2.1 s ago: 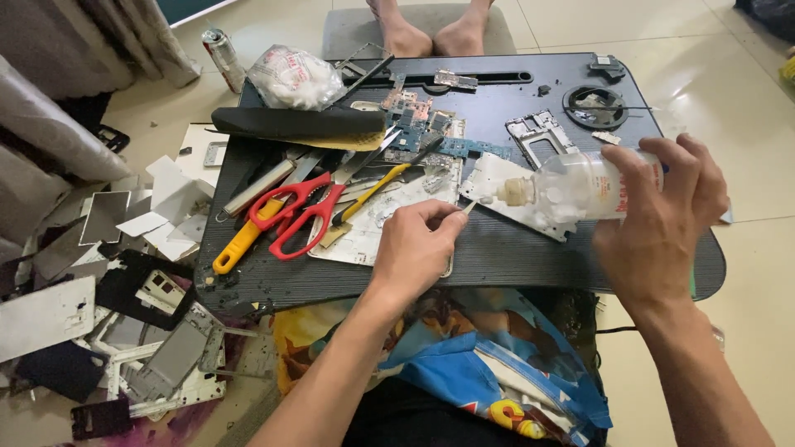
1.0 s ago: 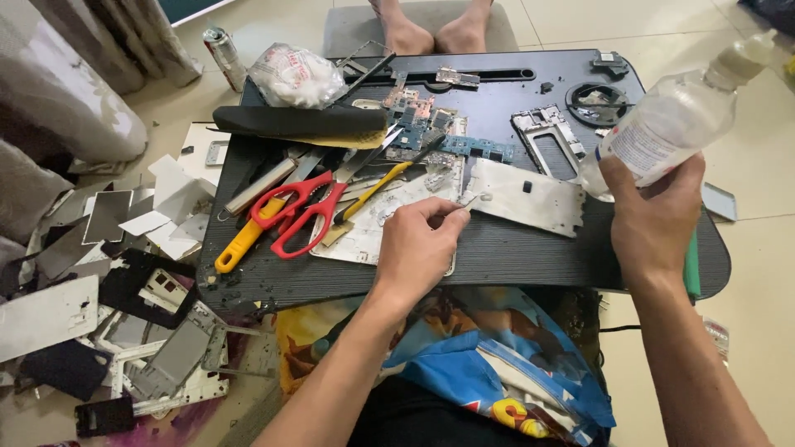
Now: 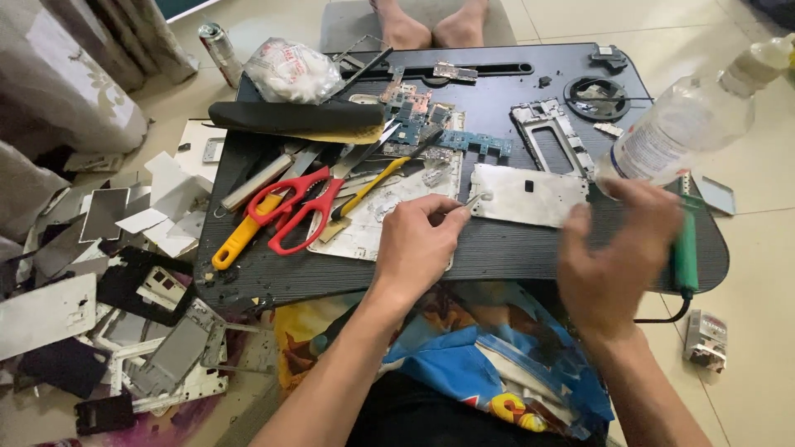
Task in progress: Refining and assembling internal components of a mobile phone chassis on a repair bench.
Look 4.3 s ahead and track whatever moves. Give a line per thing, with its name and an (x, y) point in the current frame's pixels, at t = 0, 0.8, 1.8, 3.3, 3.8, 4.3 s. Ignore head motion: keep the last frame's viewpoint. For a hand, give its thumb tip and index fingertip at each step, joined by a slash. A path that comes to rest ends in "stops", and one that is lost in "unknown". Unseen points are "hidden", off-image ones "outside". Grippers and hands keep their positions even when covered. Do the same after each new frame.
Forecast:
silver metal phone plate: (528, 197) (524, 200) (534, 228) (522, 219) (526, 224) (509, 238)
metal tweezers with cotton wad: (471, 202) (463, 202) (453, 192) stops
left hand: (463, 212)/(462, 213) (457, 212)/(455, 207) (447, 205)/(448, 201) (443, 202)/(444, 200) stops
right hand: (578, 206)/(603, 181) (526, 236)/(558, 160) (535, 264)/(577, 203) (519, 254)/(568, 202) (524, 263)/(586, 222) (493, 262)/(574, 262)

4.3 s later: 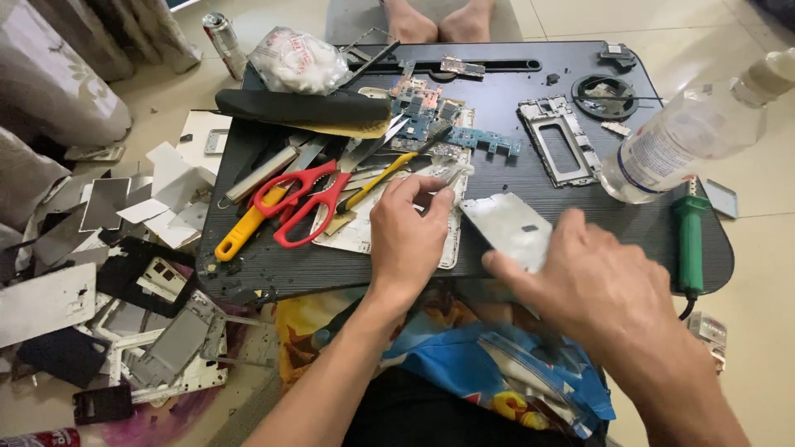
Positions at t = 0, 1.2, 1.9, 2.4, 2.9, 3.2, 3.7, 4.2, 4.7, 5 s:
silver metal phone plate: (512, 232) (511, 199) (509, 201) (502, 200) stops
metal tweezers with cotton wad: (452, 181) (455, 195) (454, 199) (473, 225) (451, 203) (458, 207) (469, 211) (477, 202) stops
left hand: (446, 194)/(445, 190) (453, 208)/(452, 203) (443, 209)/(447, 203) (462, 234)/(468, 231) (445, 209)/(448, 209) (456, 215)/(460, 216) (467, 218)/(471, 219) (469, 210)/(476, 212) (469, 209)/(473, 210) (467, 200)/(473, 203)
right hand: (496, 256)/(576, 258) (504, 235)/(546, 186) (504, 239)/(544, 187) (503, 241)/(544, 185) (493, 243)/(538, 184) stops

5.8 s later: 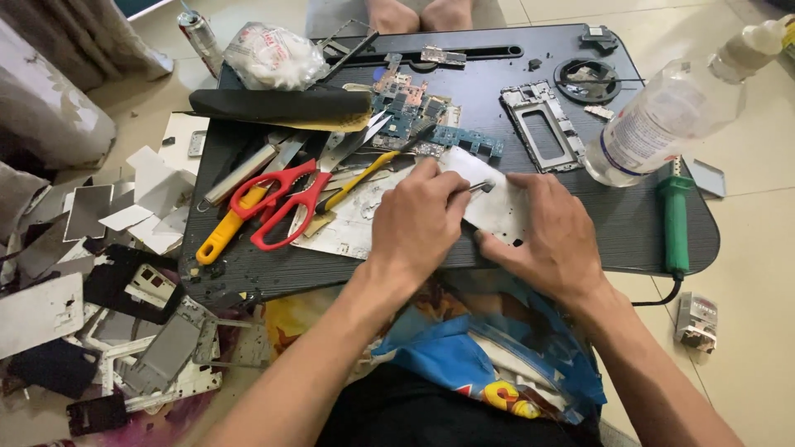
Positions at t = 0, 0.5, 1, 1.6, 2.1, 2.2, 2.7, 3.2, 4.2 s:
silver metal phone plate: (487, 197) (480, 195) (478, 196) (469, 197) (469, 197) (469, 197) (470, 200) (473, 199) (476, 196)
metal tweezers with cotton wad: (473, 187) (452, 170) (446, 169) (466, 212) (471, 224) (466, 217) (413, 208) (414, 218) (438, 233)
left hand: (468, 194)/(467, 192) (449, 173)/(453, 169) (438, 169)/(443, 175) (449, 222)/(452, 212) (454, 235)/(451, 223) (442, 221)/(447, 206) (446, 205)/(441, 197) (432, 212)/(433, 209) (461, 220)/(466, 223)
right hand: (474, 236)/(514, 174) (469, 233)/(509, 175) (469, 239)/(508, 177) (489, 214)/(484, 192) (487, 224)/(490, 212) (495, 216)/(502, 210) (472, 224)/(502, 177) (475, 236)/(515, 187) (477, 235)/(515, 187)

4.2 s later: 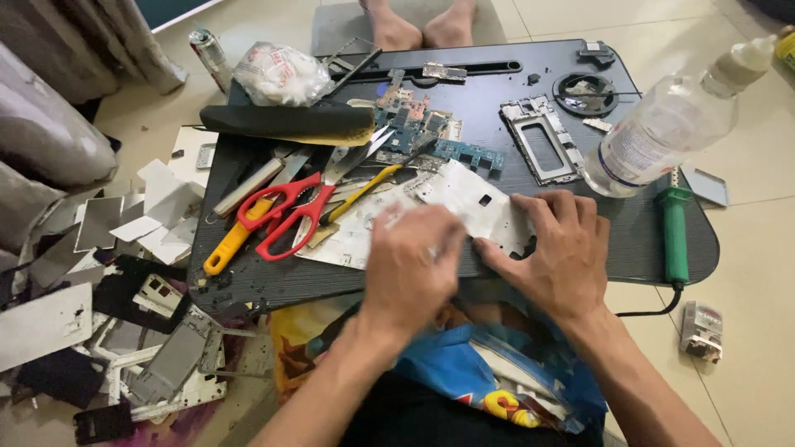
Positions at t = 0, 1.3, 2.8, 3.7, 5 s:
metal tweezers with cotton wad: (441, 242) (449, 233) (434, 189) (441, 183) (443, 179)
left hand: (463, 230)/(469, 233) (474, 219)/(479, 222) (450, 186)/(448, 183) (460, 175)/(462, 176) (458, 168)/(462, 170)

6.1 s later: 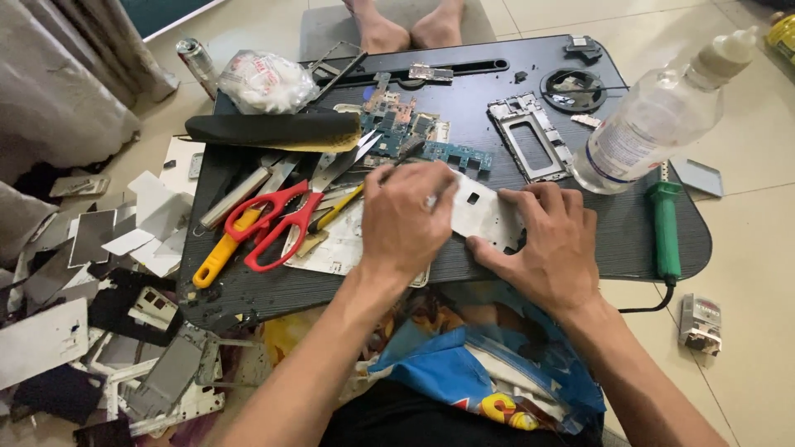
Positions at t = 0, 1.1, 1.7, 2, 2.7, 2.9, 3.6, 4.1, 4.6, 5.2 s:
metal tweezers with cotton wad: (437, 195) (434, 204) (429, 207) (443, 214) (413, 181) (408, 190) (415, 184) (416, 184) (403, 213) (399, 194)
left hand: (455, 186)/(458, 185) (460, 207)/(459, 207) (460, 208)/(459, 203) (471, 214)/(467, 208) (423, 172)/(426, 174) (421, 187)/(422, 185) (427, 175)/(427, 173) (428, 176)/(429, 174) (419, 204)/(418, 199) (408, 187)/(412, 188)
right hand: (467, 241)/(502, 194) (472, 239)/(489, 214) (484, 223)/(495, 221) (486, 227)/(495, 222) (462, 238)/(486, 193) (464, 236)/(486, 193) (464, 234)/(485, 189) (463, 235)/(485, 189) (466, 231)/(489, 186) (468, 238)/(485, 191)

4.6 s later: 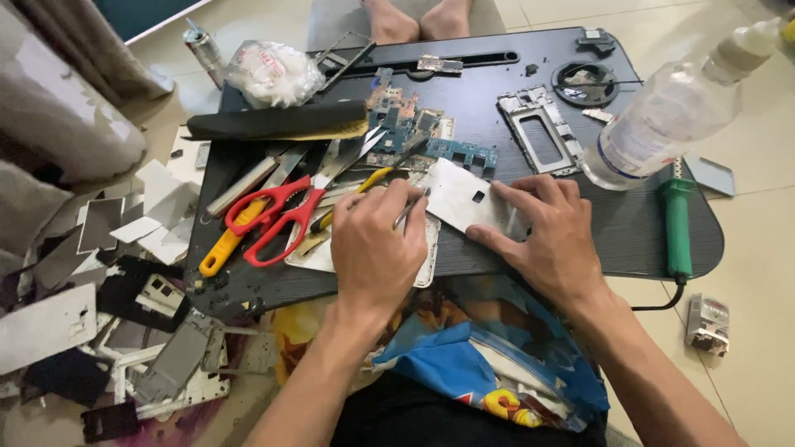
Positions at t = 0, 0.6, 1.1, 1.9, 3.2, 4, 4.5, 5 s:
metal tweezers with cotton wad: (407, 211) (403, 191) (391, 215) (399, 225) (424, 214) (433, 209) (449, 214) (433, 203)
left hand: (424, 202)/(423, 197) (413, 185)/(416, 186) (405, 208)/(404, 206) (414, 216)/(415, 211) (437, 201)/(440, 200) (449, 198)/(454, 194) (466, 207)/(467, 203) (451, 193)/(452, 190)

